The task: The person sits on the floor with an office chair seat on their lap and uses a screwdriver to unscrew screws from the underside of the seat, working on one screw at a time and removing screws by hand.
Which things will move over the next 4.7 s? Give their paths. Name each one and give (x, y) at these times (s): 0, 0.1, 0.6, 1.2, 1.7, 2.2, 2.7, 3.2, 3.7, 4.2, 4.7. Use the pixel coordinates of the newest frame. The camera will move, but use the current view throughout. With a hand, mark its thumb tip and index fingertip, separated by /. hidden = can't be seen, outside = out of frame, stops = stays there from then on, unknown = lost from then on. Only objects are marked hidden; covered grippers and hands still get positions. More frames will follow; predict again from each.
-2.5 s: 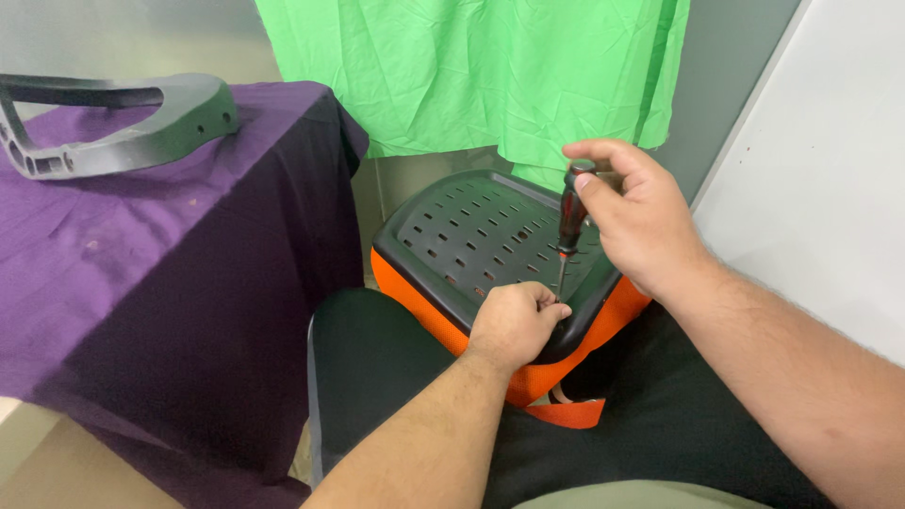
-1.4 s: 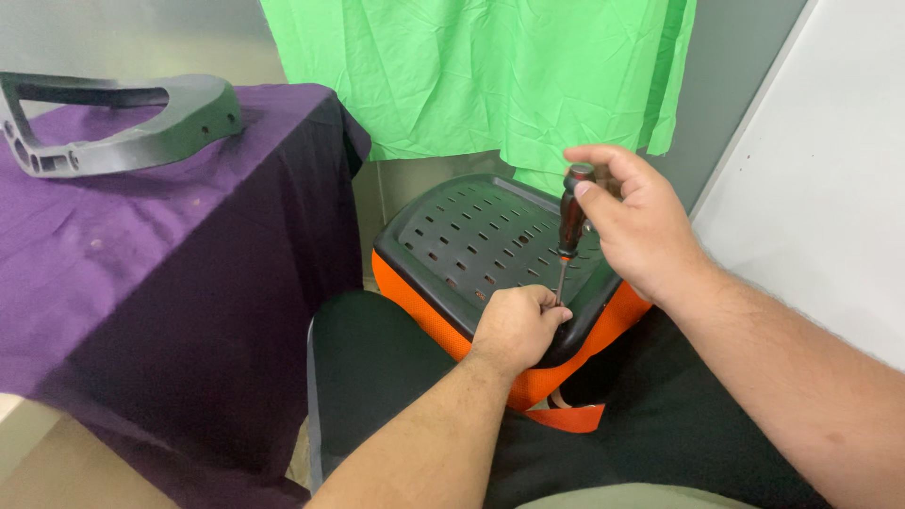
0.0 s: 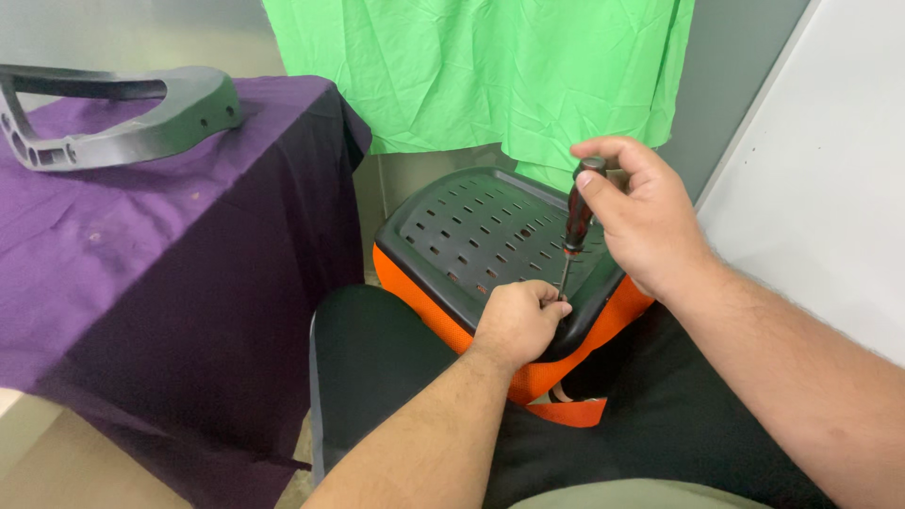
black and red screwdriver: (575, 226) (573, 225) (575, 227) (567, 228) (569, 226) (577, 260) (566, 281) (572, 282) (575, 280) (566, 274) (566, 274)
left hand: (566, 308)/(559, 305) (565, 311)/(548, 311) (567, 305)/(565, 298) (565, 310)/(550, 308) (556, 300)/(540, 303) (503, 315)/(512, 304) (498, 326)/(495, 318) (511, 340)/(519, 317) (503, 337)/(514, 330) (492, 343)/(501, 339) (509, 333)/(521, 331)
right hand: (581, 176)/(571, 156) (594, 175)/(570, 152) (577, 179)/(569, 159) (588, 179)/(568, 160) (573, 187)/(568, 156) (589, 228)/(591, 203) (588, 262)/(589, 242) (589, 253)/(592, 239) (593, 250)/(589, 230) (579, 248)/(571, 226) (577, 244)/(572, 220)

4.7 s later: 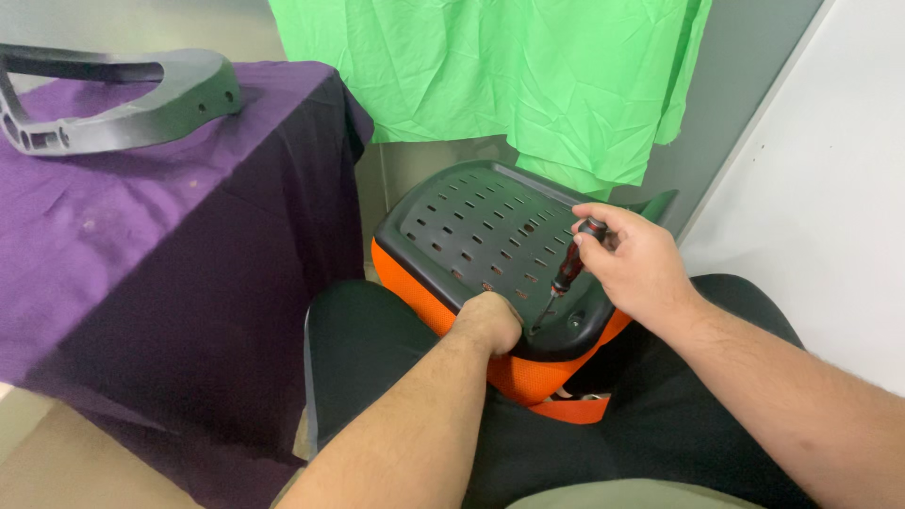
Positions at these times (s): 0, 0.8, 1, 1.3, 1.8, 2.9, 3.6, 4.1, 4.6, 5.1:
black and red screwdriver: (568, 270) (550, 275) (552, 273) (544, 279) (554, 274) (553, 263) stops
left hand: (507, 328)/(519, 325) (528, 343)/(537, 334) (530, 346)/(536, 332) (545, 327)/(539, 335) (557, 300)/(558, 274) (562, 281)/(562, 274) (565, 290)/(553, 279) (559, 285)/(558, 273) (556, 282)/(558, 273) (552, 280)/(556, 270)
right hand: (580, 239)/(576, 215) (552, 254)/(541, 219) (553, 252)/(543, 213) (552, 263)/(521, 227) (555, 237)/(537, 224) (563, 219)/(555, 213) (574, 218)/(564, 214) (578, 219)/(563, 209) (576, 216)/(564, 215) (579, 212)/(567, 213)

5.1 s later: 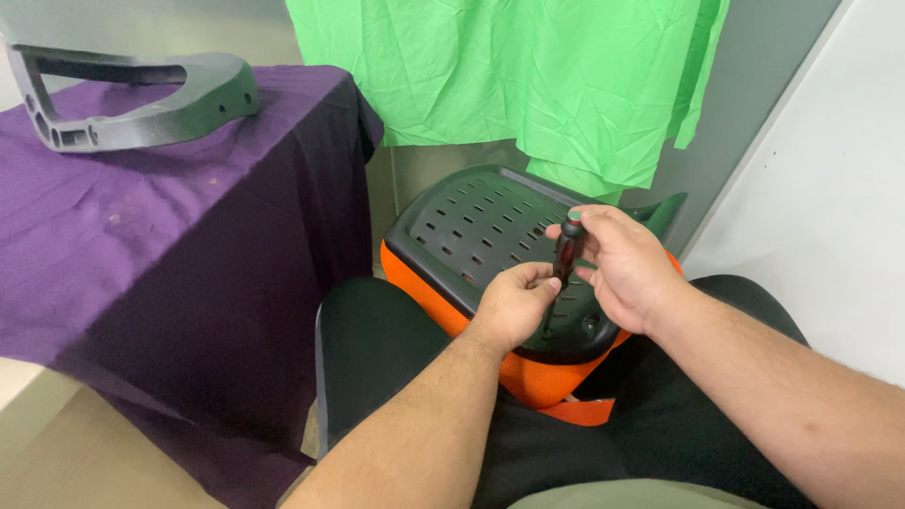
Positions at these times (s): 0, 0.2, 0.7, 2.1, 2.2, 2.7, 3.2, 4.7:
right hand: (587, 214)/(575, 215) (582, 215)/(571, 214) (584, 212)/(570, 212) (611, 282)/(632, 251) (611, 279)/(651, 251) (598, 290)/(605, 272) (605, 286)/(603, 268) (582, 226)/(556, 217)

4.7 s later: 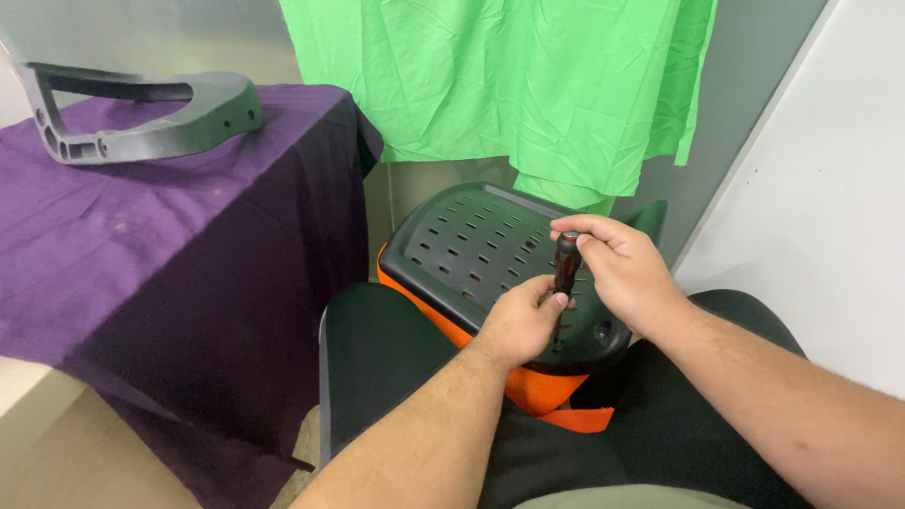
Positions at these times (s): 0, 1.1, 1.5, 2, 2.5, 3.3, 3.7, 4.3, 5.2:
right hand: (579, 237)/(554, 228) (584, 236)/(560, 226) (577, 234)/(570, 212) (587, 227)/(579, 220) (584, 226)/(574, 221) (593, 222)/(577, 216) (583, 227)/(571, 221) stops

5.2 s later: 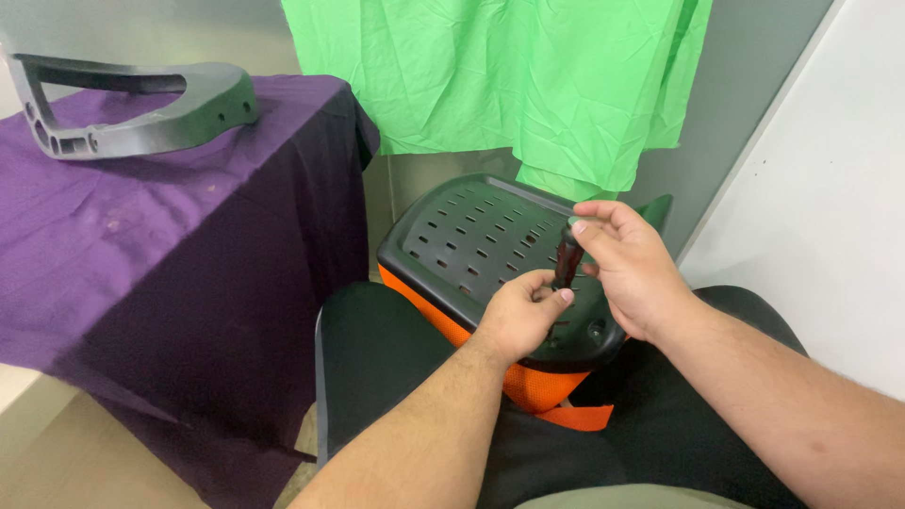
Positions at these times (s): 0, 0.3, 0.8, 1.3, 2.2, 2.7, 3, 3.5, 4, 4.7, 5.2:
black and red screwdriver: (566, 266) (569, 265) (563, 265) (565, 266) (561, 265) (561, 272) (549, 288) (488, 271) (468, 265) (479, 263) (483, 264)
small metal screw: hidden hidden hidden hidden hidden hidden hidden (552, 348) (542, 337) (530, 324) (529, 326)
left hand: (567, 299)/(566, 286) (565, 290)/(571, 276) (568, 288)/(573, 279) (568, 294)/(572, 283) (568, 295)/(562, 284) (564, 303)/(551, 288) (551, 314)/(541, 300) (513, 279)/(507, 269) (490, 269)/(479, 259) (503, 270)/(495, 268) (504, 272)/(499, 268)
right hand: (581, 224)/(574, 213) (591, 222)/(575, 211) (581, 221)/(571, 208) (581, 219)/(567, 208) (576, 222)/(561, 215) (563, 236)/(551, 224) (568, 248)/(551, 239) (556, 303)/(537, 295) (535, 338)/(519, 324) (537, 340)/(525, 327) (537, 333)/(538, 326)

